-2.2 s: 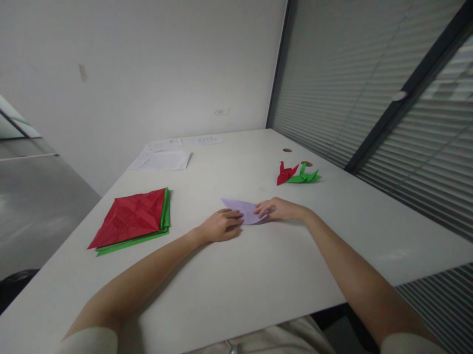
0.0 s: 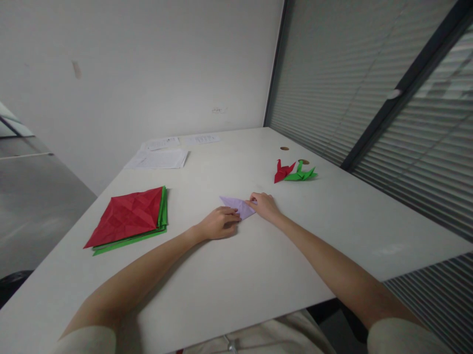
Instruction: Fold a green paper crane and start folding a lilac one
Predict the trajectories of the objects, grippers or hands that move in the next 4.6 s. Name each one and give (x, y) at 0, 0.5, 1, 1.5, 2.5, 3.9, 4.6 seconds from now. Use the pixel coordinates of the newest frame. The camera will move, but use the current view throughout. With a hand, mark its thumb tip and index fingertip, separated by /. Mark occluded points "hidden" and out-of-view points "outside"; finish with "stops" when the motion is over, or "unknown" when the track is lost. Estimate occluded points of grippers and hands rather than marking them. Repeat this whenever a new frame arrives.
left hand: (235, 227)/(242, 222) (234, 219)/(243, 222) (235, 226)/(241, 226) (236, 227)/(241, 228) (236, 230)/(246, 221) (241, 237)/(250, 218) (240, 236)/(250, 218)
right hand: (246, 201)/(250, 202) (246, 202)/(250, 203) (246, 202)/(250, 202) (246, 202)/(251, 203) (245, 202)/(251, 203) (250, 209)/(252, 195) (253, 205)/(255, 192)

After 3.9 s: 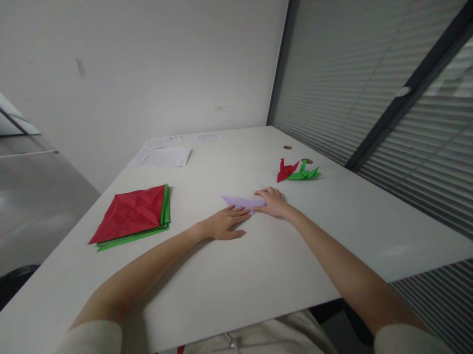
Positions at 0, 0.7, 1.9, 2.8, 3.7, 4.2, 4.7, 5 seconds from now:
left hand: (243, 235)/(252, 217) (242, 235)/(252, 217) (244, 236)/(254, 216) (241, 218)/(237, 204) (240, 222)/(243, 219) (236, 215)/(234, 204) (240, 217)/(236, 201) (240, 215)/(232, 208)
right hand: (252, 208)/(254, 194) (255, 203)/(257, 191) (260, 196)/(259, 188) (247, 212)/(250, 206) (246, 213)/(250, 206) (246, 213)/(250, 206) (247, 210)/(249, 199) (250, 202)/(252, 200)

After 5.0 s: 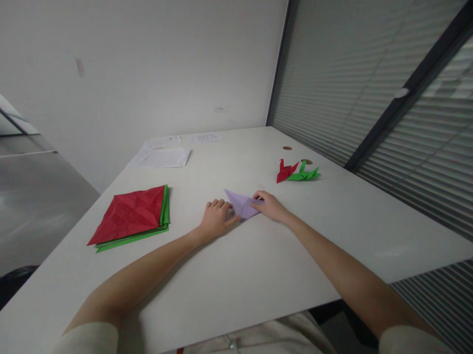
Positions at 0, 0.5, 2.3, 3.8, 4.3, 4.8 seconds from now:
lilac origami paper: (242, 205) (236, 194) (231, 212) (239, 205) (245, 205) (248, 220)
left hand: (240, 216)/(232, 209) (235, 203)/(235, 204) (223, 193)/(235, 201) (236, 205)/(225, 198) (236, 202)/(229, 201) (238, 207)/(237, 211)
right hand: (251, 203)/(253, 201) (250, 195)/(249, 197) (235, 217)/(233, 206) (246, 198)/(248, 199) stops

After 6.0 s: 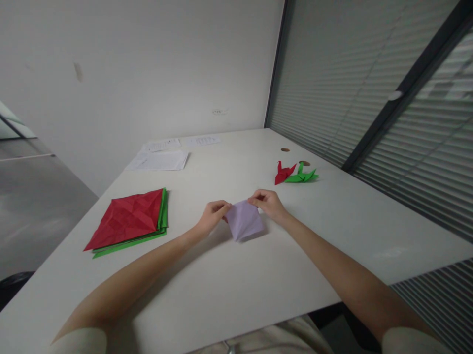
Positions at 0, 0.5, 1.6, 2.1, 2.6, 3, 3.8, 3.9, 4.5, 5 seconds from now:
lilac origami paper: (245, 220) (238, 217) (239, 216) (240, 217) (242, 218) (243, 220) (240, 218) (240, 218) (237, 213) (237, 219)
left hand: (234, 204)/(234, 213) (238, 211)/(234, 214) (246, 248)/(250, 233) (245, 257)/(255, 232) (236, 221)/(243, 212) (236, 232)/(243, 217) (231, 226)/(234, 222) (232, 226)/(234, 222) (234, 222)/(233, 215) (234, 216)/(233, 212)
right hand: (246, 200)/(251, 202) (240, 208)/(243, 212) (246, 208)/(248, 211) (242, 206)/(244, 205) (246, 205)/(246, 204) (242, 213)/(242, 214) (244, 235)/(240, 226) (243, 239)/(239, 227) (240, 214)/(239, 218) (242, 206)/(242, 206)

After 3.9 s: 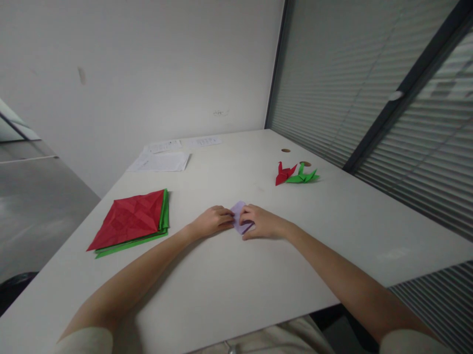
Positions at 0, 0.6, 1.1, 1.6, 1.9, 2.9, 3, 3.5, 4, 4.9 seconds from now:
lilac origami paper: (241, 218) (238, 213) (238, 220) (243, 222) (245, 215) (246, 213) (244, 211) (239, 203) (244, 211) (238, 217)
left hand: (233, 226)/(235, 223) (235, 222)/(234, 215) (235, 216)/(234, 212) (232, 212)/(232, 208) (241, 236)/(246, 232) unknown
right hand: (244, 239)/(240, 227) (241, 215)/(240, 219) (244, 206)/(243, 207) (242, 213)/(247, 213) (248, 209)/(250, 209) (250, 205)/(255, 204) (249, 204)/(254, 202) (250, 196)/(251, 195) (249, 201)/(255, 203) (249, 223)/(245, 220)

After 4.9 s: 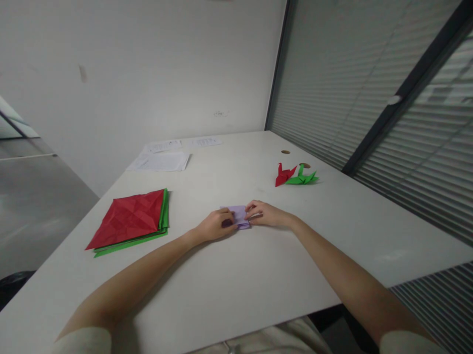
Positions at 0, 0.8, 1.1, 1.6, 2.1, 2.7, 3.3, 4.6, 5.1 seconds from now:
left hand: (237, 226)/(235, 226) (237, 226)/(236, 227) (237, 226)/(236, 227) (239, 240)/(245, 229) (239, 245)/(245, 234) (238, 245)/(248, 234) (239, 245)/(246, 236) (237, 239)/(245, 238) (237, 240)/(246, 238)
right hand: (249, 223)/(245, 221) (249, 224)/(245, 221) (247, 221)/(245, 221) (249, 212)/(248, 214) (248, 208)/(246, 208) (251, 213)/(251, 213) (254, 217)/(253, 218) (246, 210)/(244, 208) (246, 209)/(244, 208)

